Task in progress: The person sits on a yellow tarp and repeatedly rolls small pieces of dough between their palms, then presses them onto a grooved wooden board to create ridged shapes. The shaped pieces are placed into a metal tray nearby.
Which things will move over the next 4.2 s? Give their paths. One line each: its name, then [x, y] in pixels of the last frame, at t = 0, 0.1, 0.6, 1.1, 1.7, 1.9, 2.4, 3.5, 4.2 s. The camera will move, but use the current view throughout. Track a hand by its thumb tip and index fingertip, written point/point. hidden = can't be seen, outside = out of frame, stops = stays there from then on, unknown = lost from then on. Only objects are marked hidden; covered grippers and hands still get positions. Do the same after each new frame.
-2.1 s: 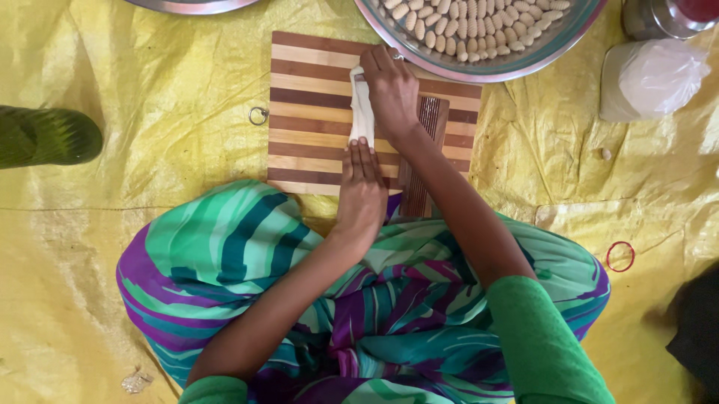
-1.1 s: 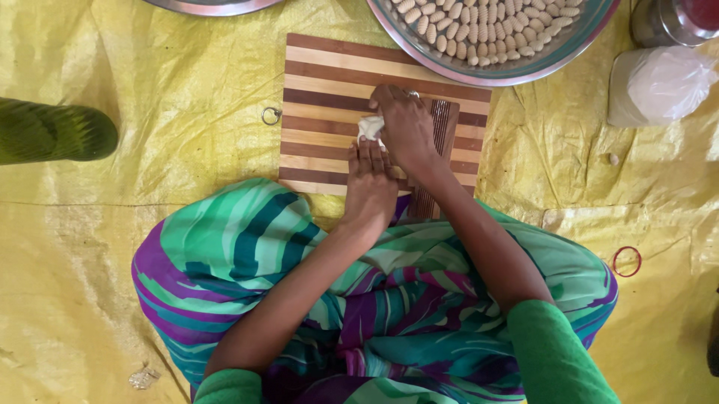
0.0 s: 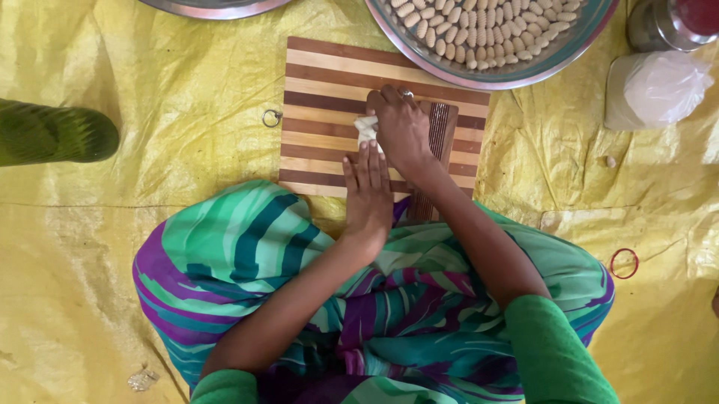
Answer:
large log of pale dough: [366, 131] [367, 133] [351, 148] [366, 126] [349, 154] [350, 164] [354, 150] [347, 157] [351, 139]
left hand: [382, 193]/[380, 152] [379, 205]/[377, 162] [377, 222]/[378, 192] [386, 226]/[371, 178] [356, 190]/[327, 156] [357, 189]/[327, 156] [357, 193]/[327, 156] [354, 189]/[326, 158] [344, 104]/[359, 106]
right hand: [382, 118]/[375, 112] [385, 114]/[376, 106] [362, 162]/[365, 148] [378, 121]/[382, 106] [356, 165]/[358, 156] [357, 180]/[368, 189] [353, 162]/[368, 173] [349, 159]/[358, 160] [362, 130]/[357, 116]

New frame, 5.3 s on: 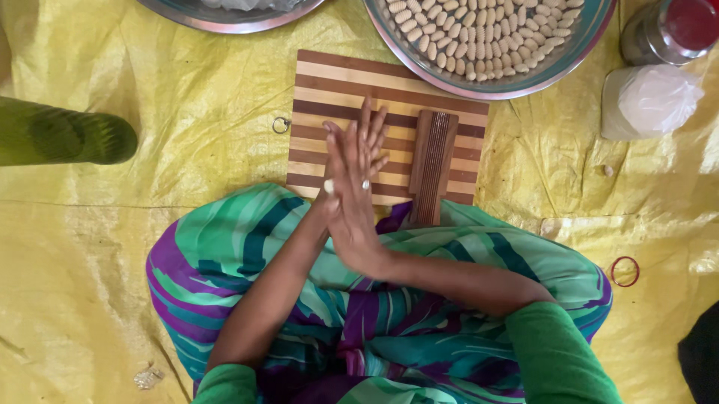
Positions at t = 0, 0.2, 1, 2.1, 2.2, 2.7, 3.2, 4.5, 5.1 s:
large log of pale dough: [330, 186] [366, 159] [353, 156] [294, 132] [302, 124] [320, 119] stops
small dough piece: hidden hidden hidden [384, 111] [353, 133] hidden hidden hidden outside
left hand: [326, 125]/[367, 101] [335, 125]/[378, 102] [360, 116]/[374, 122] [352, 115]/[349, 99] [335, 107]/[357, 94] [309, 105]/[361, 84] [295, 113]/[373, 79] [292, 170]/[362, 136] [275, 397]/[345, 335]
right hand: [338, 196]/[338, 138] [376, 118]/[386, 67] [366, 143]/[361, 109] [394, 111]/[384, 102] [362, 138]/[358, 125] [319, 165]/[320, 122] [326, 222]/[314, 164] [350, 269]/[334, 243] outside

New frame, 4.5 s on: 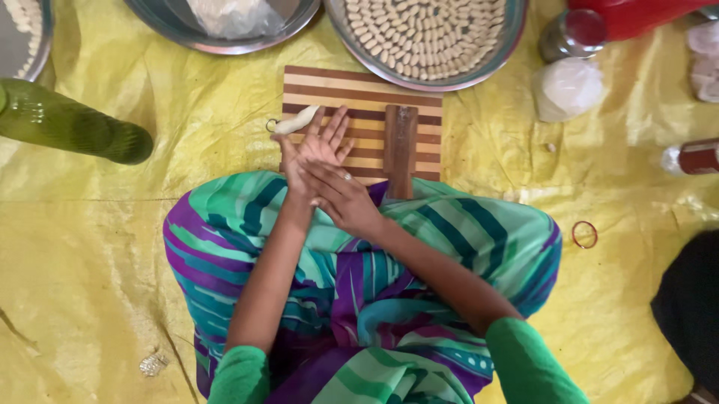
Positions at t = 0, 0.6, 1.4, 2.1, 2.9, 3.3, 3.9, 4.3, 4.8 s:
grooved wooden paddle: [400, 149] [400, 149] [389, 132] [385, 149] [378, 133] stops
small dough piece: hidden [480, 295] [428, 144] [404, 116] [380, 120] [379, 111] [382, 97] [386, 89] [429, 55]
left hand: [273, 131]/[324, 106] [252, 212]/[300, 172] [382, 171]/[367, 175] [377, 179]/[375, 185] [379, 161]/[376, 174] [377, 162]/[376, 174] [377, 163]/[375, 176] [378, 165]/[375, 180] [376, 170]/[354, 174]
right hand: [318, 198]/[304, 175] [476, 293]/[483, 279] [433, 147]/[429, 138] [411, 114]/[408, 110] [379, 124]/[380, 114] [389, 101]/[391, 91] [399, 99]/[382, 90] [393, 84]/[389, 80] [429, 45]/[428, 42]

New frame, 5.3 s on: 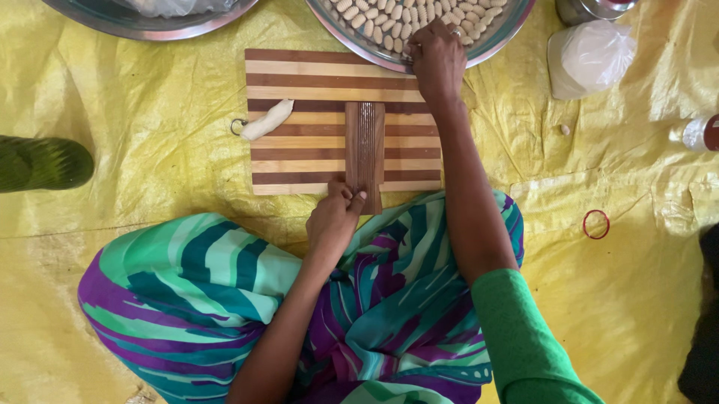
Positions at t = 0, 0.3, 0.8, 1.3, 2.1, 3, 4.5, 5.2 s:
large log of pale dough: [267, 120] [267, 120] [267, 120] [267, 120] [269, 126] [355, 200] [303, 159] [303, 159]
grooved wooden paddle: [364, 155] [362, 158] [364, 160] [361, 161] [360, 162] [388, 259] stops
small dough piece: [409, 53] [416, 51] [429, 53] [411, 58] hidden hidden hidden hidden
left hand: [363, 193]/[348, 199] [363, 194]/[347, 200] [363, 195]/[348, 199] [362, 195]/[347, 199] [352, 192]/[353, 189] [368, 208]/[370, 198] [350, 179]/[357, 161] [276, 198]/[340, 153]
right hand: [414, 45]/[414, 45] [422, 41]/[414, 39] [440, 51]/[424, 48] [429, 51]/[408, 47] [286, 126]/[278, 110] [377, 224]/[376, 212] [360, 209]/[360, 198] [352, 243]/[338, 243]

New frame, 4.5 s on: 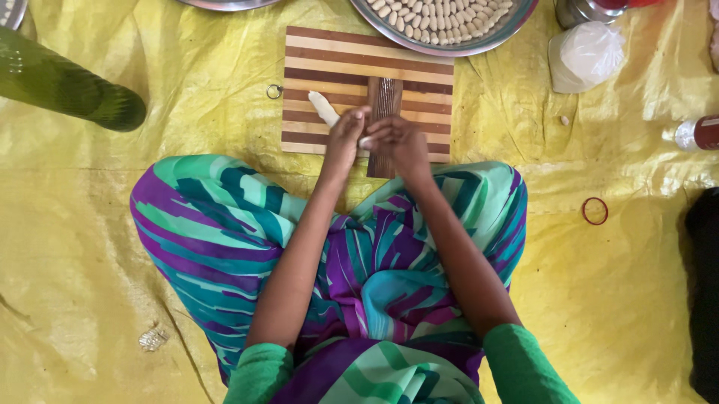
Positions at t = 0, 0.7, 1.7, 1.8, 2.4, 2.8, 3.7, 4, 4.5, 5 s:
small dough piece: [366, 143] hidden [349, 162] [343, 165] [343, 161] [394, 127] [385, 109] [385, 99] [386, 91] [388, 81]
left hand: [362, 112]/[369, 109] [301, 111]/[356, 86] [300, 113]/[356, 88] [301, 113]/[360, 88] [294, 105]/[354, 76] [355, 149]/[351, 150] [390, 158]/[386, 168] stops
right hand: [369, 142]/[369, 132] [360, 154]/[349, 149] [358, 165]/[349, 163] [357, 163]/[350, 162] [348, 165]/[349, 151] [392, 129]/[392, 116] [387, 108]/[392, 99] [385, 94]/[401, 79] [392, 92]/[392, 80] [392, 74]/[400, 72]

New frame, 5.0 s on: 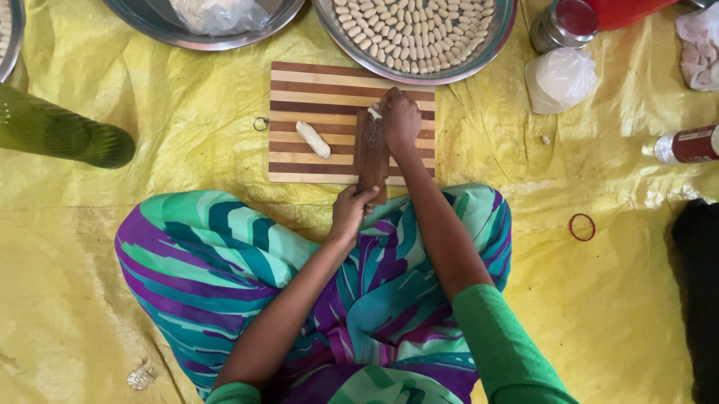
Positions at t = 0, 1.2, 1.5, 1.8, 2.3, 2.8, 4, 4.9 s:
grooved wooden paddle: [372, 155] [359, 201] [364, 194] [369, 185] [377, 171] [389, 155] stops
small dough piece: [374, 113] hidden hidden hidden hidden hidden hidden [390, 162]
right hand: [378, 106]/[386, 105] [358, 166]/[353, 163] [323, 146]/[326, 137] [372, 121]/[352, 125] [379, 142]/[373, 139] [348, 199]/[340, 190] [338, 191]/[336, 159] [410, 142]/[381, 149]

